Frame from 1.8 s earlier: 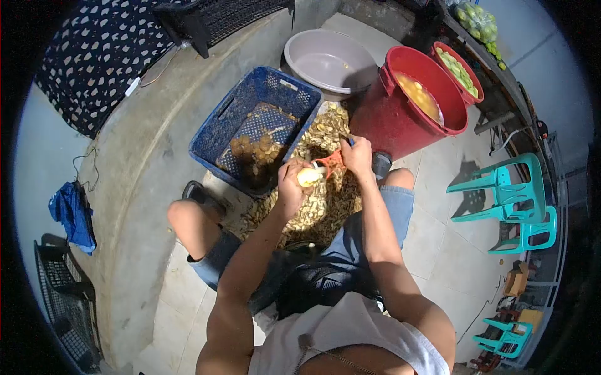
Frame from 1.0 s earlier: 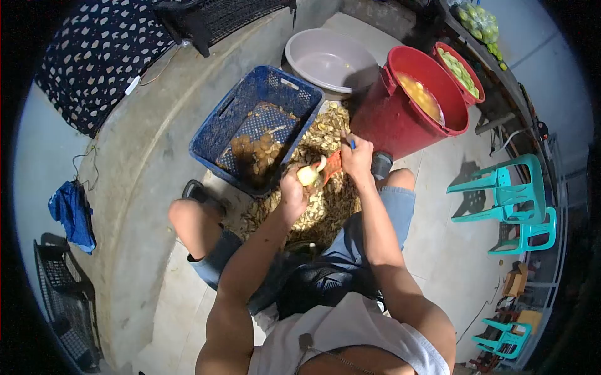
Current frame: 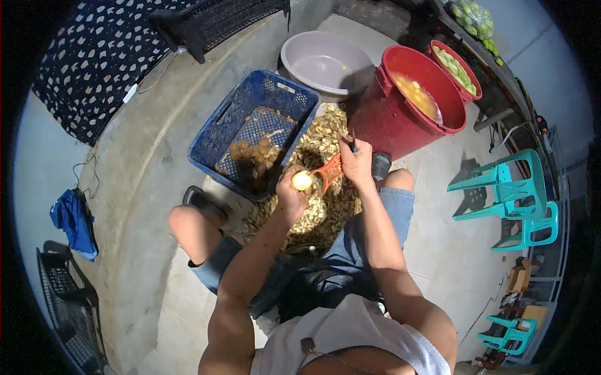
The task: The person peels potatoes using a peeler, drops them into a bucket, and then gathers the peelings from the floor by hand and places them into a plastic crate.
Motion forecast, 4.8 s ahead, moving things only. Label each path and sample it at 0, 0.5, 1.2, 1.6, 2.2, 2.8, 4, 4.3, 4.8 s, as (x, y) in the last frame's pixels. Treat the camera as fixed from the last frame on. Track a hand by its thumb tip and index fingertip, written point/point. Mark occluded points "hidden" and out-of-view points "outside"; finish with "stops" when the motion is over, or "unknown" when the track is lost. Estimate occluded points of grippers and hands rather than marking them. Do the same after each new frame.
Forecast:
peeled potato: (301, 180) (285, 173) (304, 178) (302, 179) (294, 175) (291, 171) (292, 174) (295, 177) (297, 182)
left hand: (293, 168)/(303, 170) (273, 156)/(287, 159) (293, 166)/(299, 172) (290, 164)/(302, 169) (286, 162)/(301, 166) (284, 161)/(296, 168) (285, 162)/(293, 164) (290, 169)/(298, 169) (292, 170)/(300, 174)
right hand: (339, 138)/(342, 143) (347, 136)/(349, 140) (350, 137)/(352, 141) (342, 140)/(340, 140) (350, 134)/(351, 149) (342, 138)/(344, 154) (337, 141)/(338, 151) (346, 138)/(345, 145) (352, 138)/(352, 152)

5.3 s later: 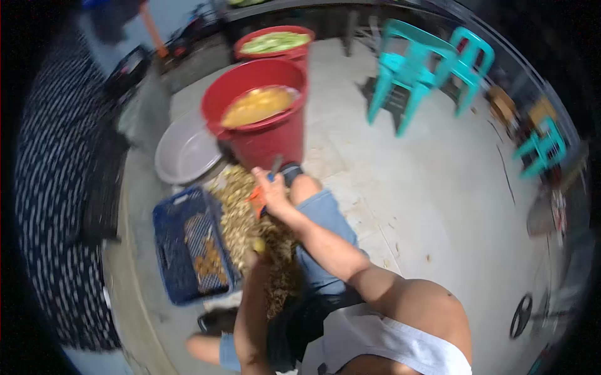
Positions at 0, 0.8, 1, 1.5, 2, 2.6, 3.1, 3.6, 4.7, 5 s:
orange peeler: (256, 200) (253, 232) (261, 244) (236, 219) (132, 254) (120, 276) stops
blue-handled knife: (274, 172) (280, 246) (281, 257) (253, 229) (150, 274) (130, 295) stops
bunch of potato peelings: hidden hidden hidden hidden hidden hidden hidden (275, 261) (279, 250) (245, 224)
left hand: (248, 233)/(258, 230) (225, 250)/(231, 250) (222, 253)/(225, 251) (213, 266)/(211, 263) (163, 311)/(159, 312) (164, 326)/(160, 324) (176, 319)/(176, 318) (259, 293)/(264, 294) (252, 261)/(265, 265) (213, 240)/(213, 237)
right hand: (257, 167)/(261, 178) (259, 215)/(264, 220) (259, 234)/(266, 236) (232, 220)/(235, 221) (129, 265)/(132, 268) (132, 276)/(133, 276) (296, 219)/(298, 224) (242, 232)/(251, 205) (257, 240)/(266, 232) (216, 213)/(226, 205)

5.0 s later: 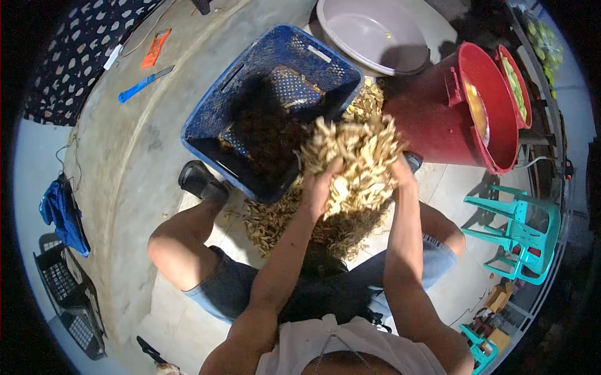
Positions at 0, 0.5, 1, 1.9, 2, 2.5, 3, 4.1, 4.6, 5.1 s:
bunch of potato peelings: (355, 163) (262, 125) (259, 134) (259, 134) (259, 134) (259, 134) (259, 134) (259, 134) hidden hidden
bunch of potato peelings: hidden hidden (367, 191) (346, 175) (342, 173) (342, 175) (331, 182) (357, 143) (268, 114) (268, 114)
left hand: (339, 164)/(335, 151) (239, 135)/(236, 127) (351, 185)/(342, 174) (335, 171)/(314, 156) (332, 171)/(314, 156) (342, 177)/(327, 158) (342, 178)/(327, 161) (394, 167)/(384, 128) (292, 96)/(282, 83) (297, 203)/(293, 209)
right hand: (375, 146)/(374, 138) (309, 123)/(310, 106) (367, 219)/(367, 225) (357, 187)/(348, 192) (356, 185)/(345, 189) (363, 177)/(352, 180) (361, 178)/(351, 177) (410, 165)/(392, 158) (351, 139)/(352, 126) (378, 154)/(387, 140)

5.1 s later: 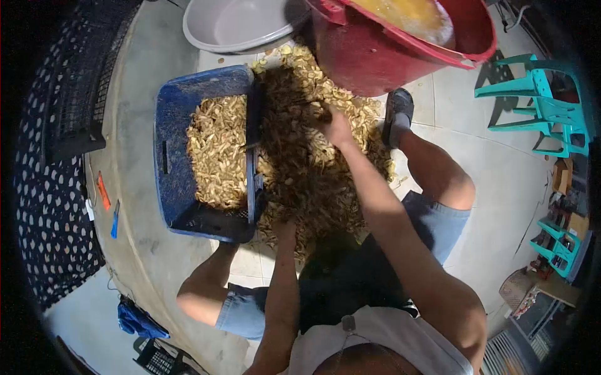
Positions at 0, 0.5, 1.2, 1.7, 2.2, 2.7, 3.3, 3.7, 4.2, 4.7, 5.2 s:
bunch of potato peelings: (305, 169) (300, 153) (308, 169) (311, 179) (265, 150) (219, 152) (219, 152) hidden hidden hidden hidden
bunch of potato peelings: hidden hidden hidden hidden hidden hidden (325, 187) (331, 184) (321, 187) (285, 152) (211, 178)
left hand: (288, 212)/(291, 217) (280, 211)/(292, 206) (284, 200)/(299, 189) (292, 189)/(305, 181) (223, 177)/(228, 157) (211, 212)/(209, 202) (281, 225)/(285, 230) (300, 204)/(308, 205) (301, 202)/(310, 198) (241, 167)/(244, 155) (185, 230)/(186, 218)
right hand: (324, 126)/(326, 104) (279, 103)/(293, 84) (289, 143)/(303, 121) (298, 173)/(308, 157) (262, 162)/(267, 125) (286, 141)/(289, 134) (376, 150)/(363, 128) (365, 154)/(354, 141) (324, 183)/(326, 184) (282, 138)/(296, 124) (264, 151)/(267, 136)

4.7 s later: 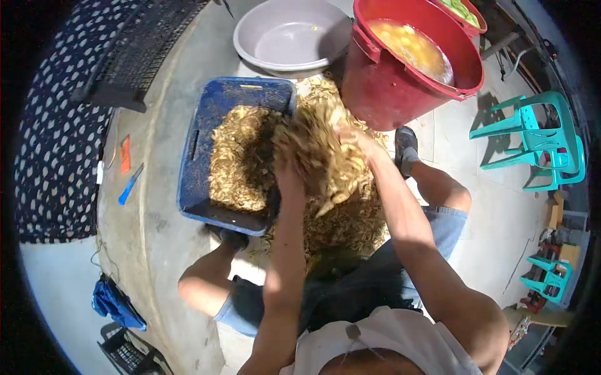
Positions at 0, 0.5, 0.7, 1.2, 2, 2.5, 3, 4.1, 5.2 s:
bunch of potato peelings: (319, 150) (247, 163) (247, 163) hidden hidden hidden hidden hidden hidden
bunch of potato peelings: hidden hidden (337, 223) (333, 222) (335, 205) (300, 147) (246, 166) hidden hidden
bunch of potato peelings: hidden hidden hidden hidden hidden hidden (319, 212) (323, 201) (331, 197)
left hand: (287, 150)/(286, 145) (218, 196)/(216, 191) (301, 220)/(306, 218) (271, 251)/(279, 259) (314, 210)/(318, 216) (287, 150)/(277, 147) (244, 195)/(234, 188) (292, 203)/(297, 209) (317, 190)/(314, 192)
right hand: (331, 127)/(333, 128) (307, 141)/(308, 133) (378, 188)/(382, 189) (381, 197)/(395, 200) (342, 201)/(341, 206) (312, 138)/(319, 127) (294, 151)/(304, 134) (351, 188)/(346, 191) (337, 182)/(336, 181)

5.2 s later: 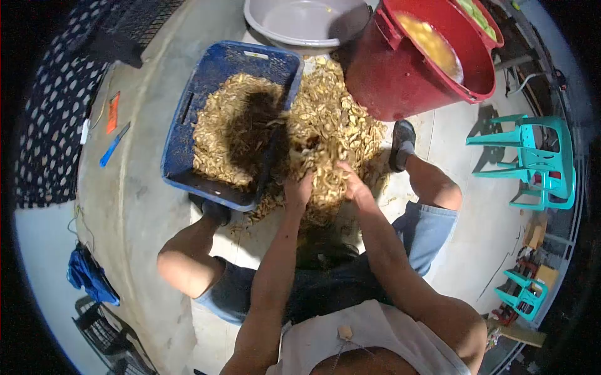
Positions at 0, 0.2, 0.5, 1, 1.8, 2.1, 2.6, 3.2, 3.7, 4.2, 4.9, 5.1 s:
bunch of potato peelings: (325, 178) (323, 138) (226, 111) (227, 125) hidden hidden hidden hidden hidden hidden hidden hidden
left hand: (312, 169)/(307, 171) (311, 141)/(290, 127) (202, 128)/(183, 115) (244, 162)/(238, 150) (405, 264)/(415, 231) (403, 260)/(412, 239) (385, 255)/(387, 245) (338, 196)/(332, 186) (353, 183)/(347, 164) (289, 236)/(288, 224) (279, 220)/(275, 202) (281, 220)/(280, 209)
right hand: (333, 164)/(330, 163) (344, 133)/(333, 123) (258, 97)/(251, 89) (286, 142)/(285, 123) (324, 203)/(323, 184) (325, 192)/(329, 172) (318, 194)/(316, 175) (326, 197)/(323, 178) (328, 194)/(325, 172) (337, 209)/(336, 196) (279, 292)/(277, 288) (291, 309)/(288, 304)

